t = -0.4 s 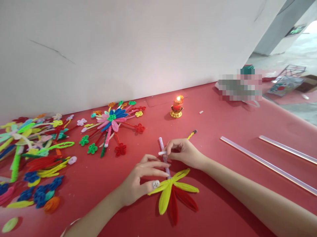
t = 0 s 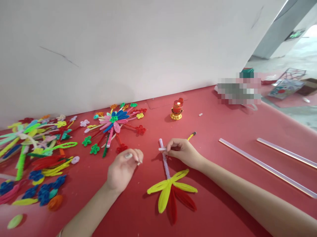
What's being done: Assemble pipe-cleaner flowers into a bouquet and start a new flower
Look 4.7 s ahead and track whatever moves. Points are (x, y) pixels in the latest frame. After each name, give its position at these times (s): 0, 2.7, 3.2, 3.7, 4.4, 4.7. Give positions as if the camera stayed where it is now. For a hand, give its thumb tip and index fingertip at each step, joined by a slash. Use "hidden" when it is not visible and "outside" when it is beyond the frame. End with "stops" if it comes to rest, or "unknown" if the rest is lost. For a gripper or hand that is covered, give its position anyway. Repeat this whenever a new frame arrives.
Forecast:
short translucent glue stick: (163, 149) (166, 143) (167, 144) (166, 142) (175, 134) (170, 138)
yellow pipe-cleaner petal: (25, 202) (25, 202) (25, 202) (37, 189) (154, 152) (157, 156)
left hand: (132, 154)/(136, 162) (30, 176)/(37, 165) unknown
right hand: (164, 151)/(169, 151) (170, 142)/(173, 153) (169, 143)/(174, 154) (169, 143)/(173, 152) (169, 142)/(175, 146) (163, 151)/(171, 150)

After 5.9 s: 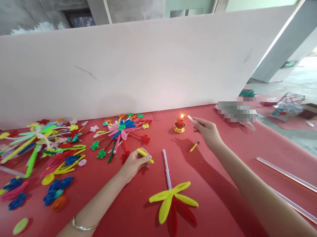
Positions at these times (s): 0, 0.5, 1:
yellow pipe-cleaner petal: (145, 155) (149, 161) (149, 159)

